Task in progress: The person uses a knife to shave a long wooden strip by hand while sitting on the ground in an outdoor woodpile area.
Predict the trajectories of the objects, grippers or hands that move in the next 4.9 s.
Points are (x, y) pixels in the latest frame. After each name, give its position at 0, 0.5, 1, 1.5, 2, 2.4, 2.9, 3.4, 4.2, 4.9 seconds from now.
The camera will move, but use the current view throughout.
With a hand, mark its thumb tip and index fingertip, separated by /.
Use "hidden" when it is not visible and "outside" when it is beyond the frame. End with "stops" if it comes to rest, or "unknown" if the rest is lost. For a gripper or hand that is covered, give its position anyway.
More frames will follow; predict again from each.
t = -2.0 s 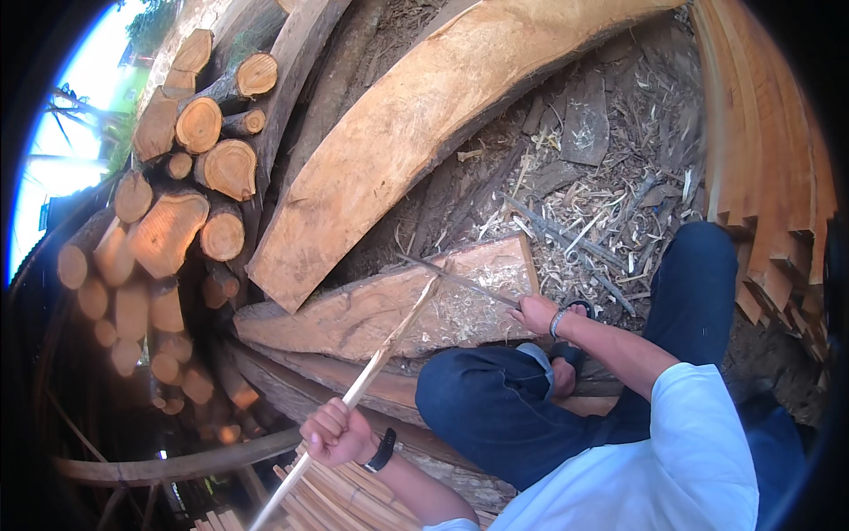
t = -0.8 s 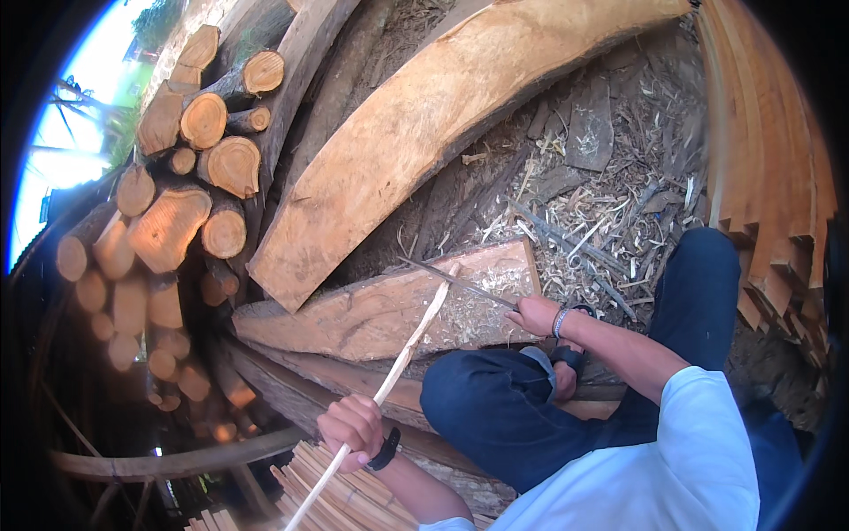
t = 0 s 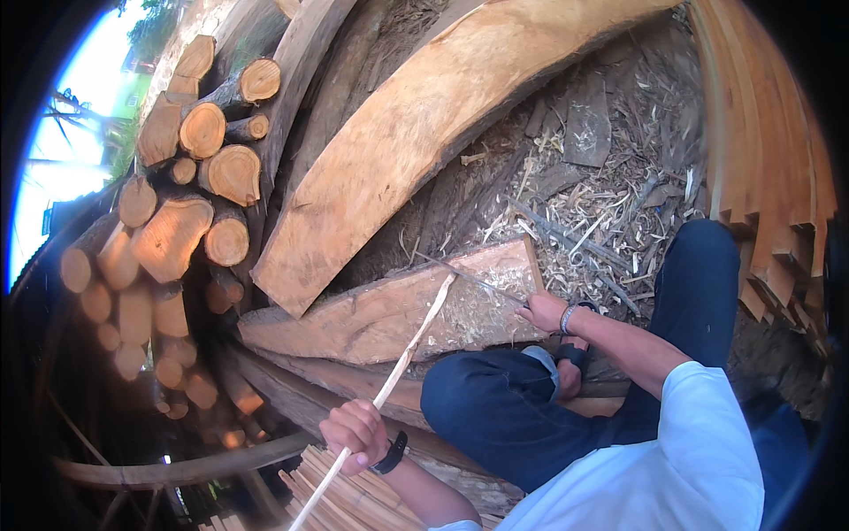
long pointed wooden strip: (383, 394) (364, 387) (362, 392) (357, 395) (362, 394) (360, 392) (356, 396) hidden hidden (357, 393)
long knife with wooden handle: (484, 285) (463, 297) (483, 284) (464, 296) (479, 285) (469, 289) (467, 291) (466, 295) stops
left hand: (368, 455)/(362, 451) (322, 432)/(337, 441) (307, 431)/(332, 441) (304, 432)/(327, 441) (307, 432)/(330, 443) (308, 431)/(328, 441) (302, 436)/(322, 445) unknown

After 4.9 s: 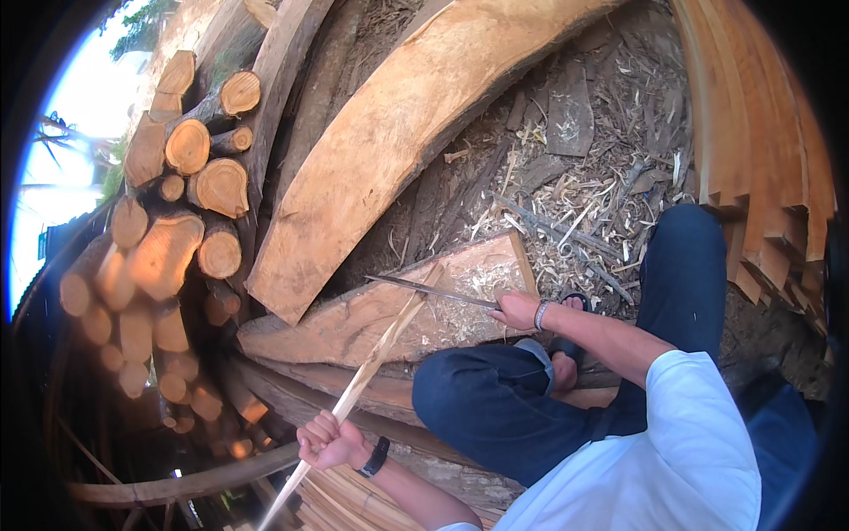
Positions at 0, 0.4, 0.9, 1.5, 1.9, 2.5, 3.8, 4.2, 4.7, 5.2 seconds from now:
long pointed wooden strip: (350, 397) (356, 403) (355, 395) (353, 397) (353, 396) (351, 392) (361, 381) (360, 382) (359, 383) (347, 382)
long knife with wooden handle: (451, 295) (453, 293) (469, 280) (471, 280) (463, 286) (467, 284) (477, 279) (476, 279) (465, 284) (434, 302)
left hand: (300, 439)/(320, 447) (325, 451)/(334, 453) (326, 445)/(330, 446) (324, 446)/(329, 447) (320, 441)/(329, 445) (305, 433)/(322, 442) (336, 442)/(329, 439) (334, 441)/(330, 441) (334, 439)/(331, 438) (288, 423)/(317, 436)

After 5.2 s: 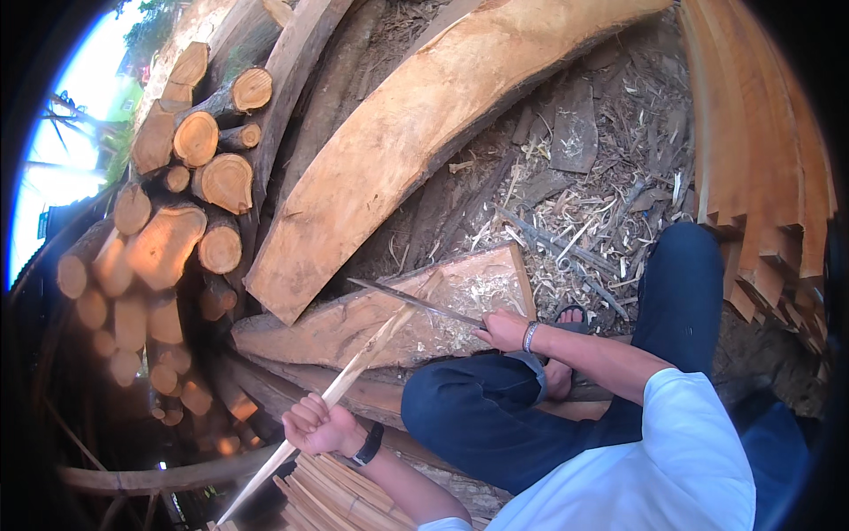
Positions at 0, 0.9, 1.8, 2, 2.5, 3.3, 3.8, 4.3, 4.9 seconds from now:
long pointed wooden strip: (344, 381) (347, 390) (344, 389) (343, 393) (343, 382) (344, 398) (342, 393) stops
long knife with wooden handle: (432, 308) (459, 287) (453, 295) (448, 297) (475, 279) (437, 313) (458, 293) (469, 291) (436, 312)
left hand: (282, 419)/(310, 433) (298, 432)/(316, 441) (296, 430)/(312, 438) (295, 432)/(311, 440) (291, 425)/(307, 434) (289, 435)/(310, 444) (286, 429)/(307, 442) stops
right hand: (480, 327)/(497, 329) (488, 313)/(504, 314) (492, 314)/(506, 315) (490, 320)/(502, 318) (501, 309)/(517, 312) (484, 329)/(500, 329) (489, 321)/(505, 323) (497, 315)/(513, 319) (476, 340)/(490, 338)

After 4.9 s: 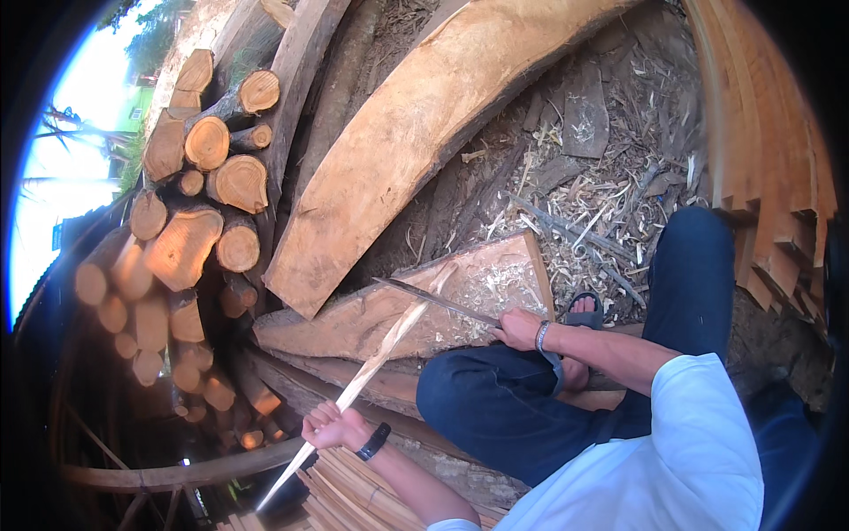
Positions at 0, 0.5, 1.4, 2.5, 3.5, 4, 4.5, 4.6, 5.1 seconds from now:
long pointed wooden strip: (354, 388) (355, 387) (354, 386) (341, 76) outside (440, 79) (419, 80) (431, 65) (435, 79)
long knife with wooden handle: (451, 305) (429, 319) (446, 305) (537, 109) (606, 50) (656, 54) (633, 51) stops
left hand: (302, 420)/(321, 432) (303, 418)/(324, 430) (301, 420)/(322, 431) (186, 21)/(202, 43) (572, 179)/(607, 211) (497, 187)/(550, 195) (508, 195)/(512, 190) (496, 197)/(516, 186) (492, 202)/(526, 191)
right hand: (491, 332)/(505, 329) (472, 341)/(489, 337) (492, 323)/(506, 322) (573, 231)/(593, 220) (604, 137)/(616, 135) (642, 119)/(655, 119) (630, 128)/(641, 129) stops

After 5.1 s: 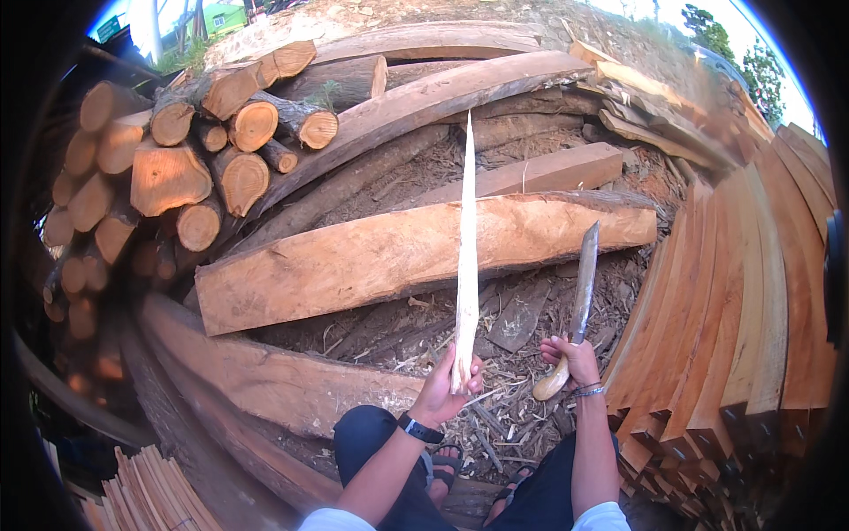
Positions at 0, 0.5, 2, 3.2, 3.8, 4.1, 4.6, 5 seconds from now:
long pointed wooden strip: (468, 252) (457, 208) (493, 219) (566, 277) (506, 257) (433, 241) (262, 320) (274, 352)
long knife with wooden handle: (582, 297) (578, 292) (570, 293) (579, 290) (521, 276) (503, 282) (498, 311) (446, 358)
left hand: (451, 343)/(475, 347) (455, 348)/(479, 345) (462, 355)/(486, 353) (518, 421)/(514, 377) (497, 284)/(508, 284) (455, 289)/(452, 282) (329, 348)/(324, 338) (295, 339)/(308, 340)
right hand: (555, 337)/(561, 341) (554, 336)/(557, 346) (549, 338)/(555, 353) (541, 331)/(548, 341) (498, 363)/(515, 359) (493, 362)/(505, 359) (497, 369)/(512, 376) (475, 398)/(489, 397)

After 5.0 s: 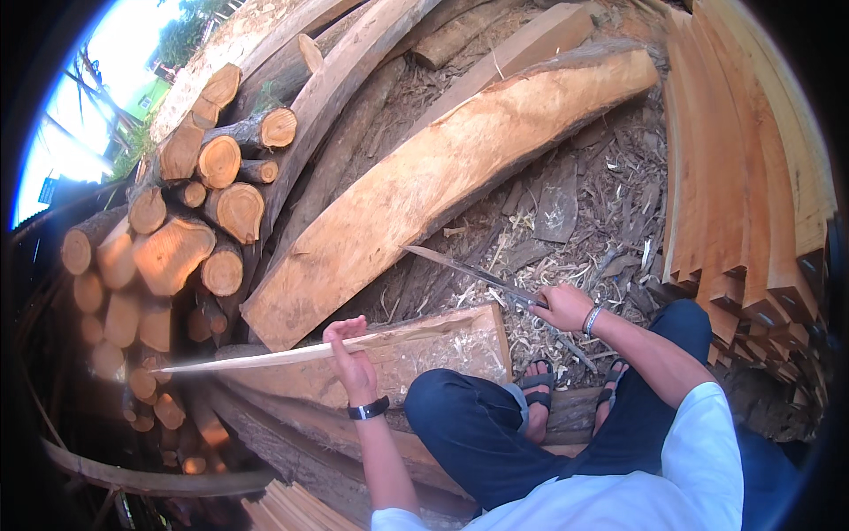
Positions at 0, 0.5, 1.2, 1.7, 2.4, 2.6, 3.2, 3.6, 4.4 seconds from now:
long pointed wooden strip: (316, 352) (320, 363) (334, 378) (340, 380) (356, 375) stops
long knife with wooden handle: (488, 279) (473, 328) (480, 340) (476, 341) (468, 343) (488, 335) (487, 338) (477, 343) (482, 338)
left hand: (328, 330)/(342, 324) (313, 340)/(343, 367) (301, 366)/(333, 391) (303, 371)/(335, 397) (313, 377)/(336, 403) (306, 373)/(332, 399) (293, 370)/(321, 394) (292, 374)/(320, 396) (299, 375)/(325, 398)
right hand: (534, 310)/(549, 303) (505, 359)/(525, 365) (512, 364)/(523, 383) (513, 365)/(526, 381) (508, 366)/(522, 380) (516, 361)/(527, 377) (516, 365)/(529, 378) (513, 367)/(525, 379) (508, 366)/(521, 380)

